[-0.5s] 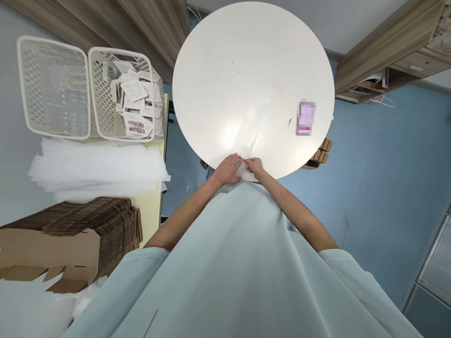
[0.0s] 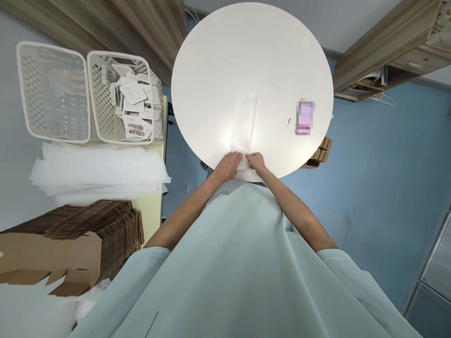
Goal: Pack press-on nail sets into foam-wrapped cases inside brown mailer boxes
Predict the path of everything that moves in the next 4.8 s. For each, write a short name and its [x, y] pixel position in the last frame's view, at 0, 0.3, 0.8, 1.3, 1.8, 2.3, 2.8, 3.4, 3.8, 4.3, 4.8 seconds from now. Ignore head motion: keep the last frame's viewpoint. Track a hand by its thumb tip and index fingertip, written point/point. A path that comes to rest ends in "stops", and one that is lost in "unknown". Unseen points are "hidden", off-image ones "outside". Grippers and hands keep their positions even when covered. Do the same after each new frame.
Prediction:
white foam wrap with nail case: [244, 137] [239, 137] [234, 136] [233, 132] [234, 130] [237, 141] [237, 139] [238, 153] [237, 147] [234, 148] [236, 157]
left hand: [237, 172]/[244, 156] [235, 165]/[243, 157] [235, 160]/[234, 153] [231, 147]/[223, 141] [235, 152]/[238, 144] [235, 160]/[231, 152] [233, 148]/[229, 135] [238, 175]/[238, 160] [232, 161]/[232, 152] [230, 154]/[226, 147] [230, 161]/[225, 159]
right hand: [244, 154]/[247, 157] [252, 160]/[248, 153] [249, 156]/[245, 151] [245, 146]/[243, 143] [244, 156]/[237, 145] [244, 160]/[242, 154] [244, 146]/[243, 138] [244, 173]/[240, 162] [243, 159]/[241, 153] [243, 150]/[236, 143] [238, 158]/[240, 158]

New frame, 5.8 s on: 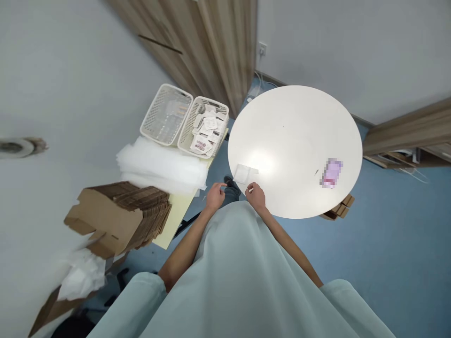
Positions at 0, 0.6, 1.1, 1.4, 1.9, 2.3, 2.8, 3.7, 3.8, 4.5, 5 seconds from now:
brown cardboard mailer box: [104, 221] [104, 221] [104, 224] [97, 228] [97, 228] [25, 237] [209, 186] [278, 178] [277, 178] [276, 178] [275, 180]
left hand: [221, 192]/[227, 187] [147, 227]/[145, 220] [129, 230]/[135, 224] [128, 228]/[137, 224] [114, 235]/[125, 230] [35, 264]/[31, 254] [210, 209]/[228, 205] [263, 196]/[272, 187] [259, 196]/[268, 185] [256, 189]/[262, 185] [259, 185]/[260, 177]
right hand: [248, 189]/[247, 189] [221, 203]/[220, 204] [169, 224]/[167, 222] [142, 233]/[138, 224] [155, 227]/[153, 218] [132, 222]/[138, 223] [248, 204]/[251, 207] [298, 194]/[300, 192] [299, 190]/[301, 187] [277, 194]/[287, 176] [274, 201]/[284, 178]

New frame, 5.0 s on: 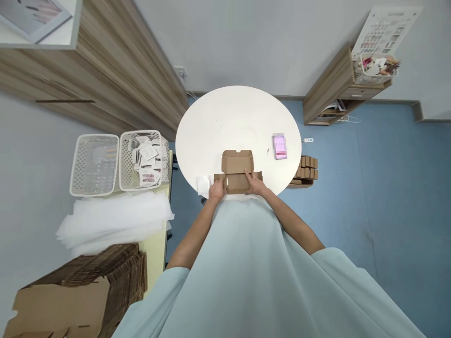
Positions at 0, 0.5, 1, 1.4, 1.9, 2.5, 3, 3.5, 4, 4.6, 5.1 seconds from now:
white foam wrap with nail case: [203, 184] [203, 184] [203, 184] [203, 184] [203, 184] [203, 184] [203, 184] [203, 184] [204, 184] [216, 185] [238, 187]
left hand: [225, 187]/[224, 179] [219, 187]/[219, 180] [223, 187]/[222, 186] [227, 183]/[225, 182] [226, 184]/[225, 185] [226, 183]/[226, 183] [226, 184]/[226, 184] [226, 186]/[224, 188] [205, 187]/[195, 187] [214, 186]/[210, 190] [237, 187]/[231, 189]
right hand: [246, 194]/[244, 169] [245, 188]/[244, 169] [244, 189]/[244, 168] [244, 190]/[244, 167] [249, 184]/[250, 169] [258, 179]/[257, 181] [251, 179]/[252, 182] [252, 179]/[255, 180] [257, 182]/[259, 186] [251, 178]/[253, 182] [240, 181]/[242, 178]

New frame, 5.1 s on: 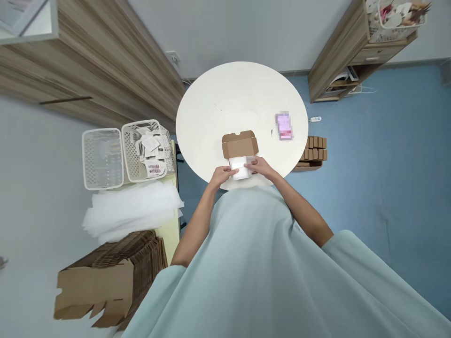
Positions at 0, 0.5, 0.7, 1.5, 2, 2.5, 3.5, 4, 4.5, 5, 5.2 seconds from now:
white foam wrap with nail case: [240, 168] [242, 164] [242, 165] [239, 153] [239, 153] hidden hidden hidden hidden hidden hidden
brown cardboard mailer box: [240, 155] [240, 155] [240, 155] [240, 156] [241, 149] [244, 158] [245, 164] [245, 163] [247, 165] stops
left hand: [241, 170]/[234, 173] [239, 167]/[235, 165] [240, 168]/[237, 164] [223, 147]/[218, 146] [227, 146]/[217, 138] [238, 168]/[228, 152] [236, 178]/[239, 172] [235, 177]/[235, 172] [235, 172]/[231, 168] [236, 169]/[234, 165] [238, 168]/[236, 165]
right hand: [243, 164]/[245, 161] [249, 165]/[246, 159] [248, 167]/[245, 164] [255, 143]/[257, 140] [252, 139]/[254, 131] [256, 162]/[255, 148] [258, 175]/[259, 169] [260, 171]/[258, 167] [260, 163]/[257, 163] [262, 162]/[261, 157] [263, 163]/[261, 158]

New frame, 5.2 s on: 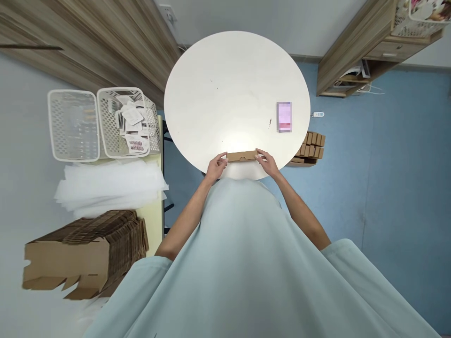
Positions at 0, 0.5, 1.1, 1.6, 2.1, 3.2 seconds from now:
brown cardboard mailer box: [241, 156] [241, 157] [243, 168] [265, 186] [296, 185] [313, 166]
left hand: [229, 157]/[228, 154] [228, 157]/[227, 153] [235, 178]/[231, 173] [255, 200]/[254, 193] [296, 194]/[293, 189] [318, 164]/[314, 163]
right hand: [256, 155]/[255, 149] [255, 154]/[254, 150] [255, 174]/[257, 168] [280, 202]/[280, 193] [324, 201]/[319, 196] [338, 167]/[334, 166]

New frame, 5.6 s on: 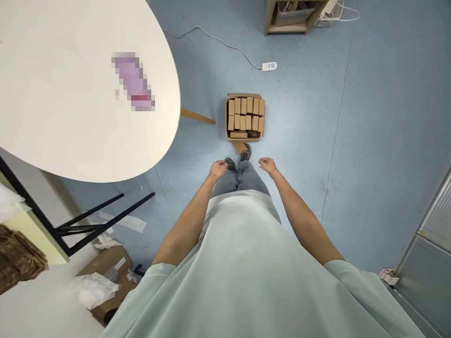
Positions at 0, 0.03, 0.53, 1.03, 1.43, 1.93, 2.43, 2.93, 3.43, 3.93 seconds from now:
brown cardboard mailer box: [239, 147] [239, 147] [239, 147] [236, 146] [237, 147] [235, 153] [238, 147] [237, 139] [235, 132] [232, 127]
left hand: [230, 164]/[229, 163] [230, 164]/[229, 163] [229, 168]/[229, 167] [236, 153]/[235, 152] [236, 153]/[235, 153] [230, 158]/[231, 160] [231, 147]/[229, 146] [231, 139]/[230, 139] [232, 137]/[231, 136] [228, 147]/[226, 145]
right hand: [257, 161]/[257, 160] [257, 161]/[257, 161] [250, 165]/[250, 164] [243, 150]/[243, 147] [243, 151]/[242, 149] [238, 157]/[239, 158] [246, 142]/[248, 143] [245, 138]/[246, 139] [242, 137]/[243, 136] [246, 149]/[247, 148]

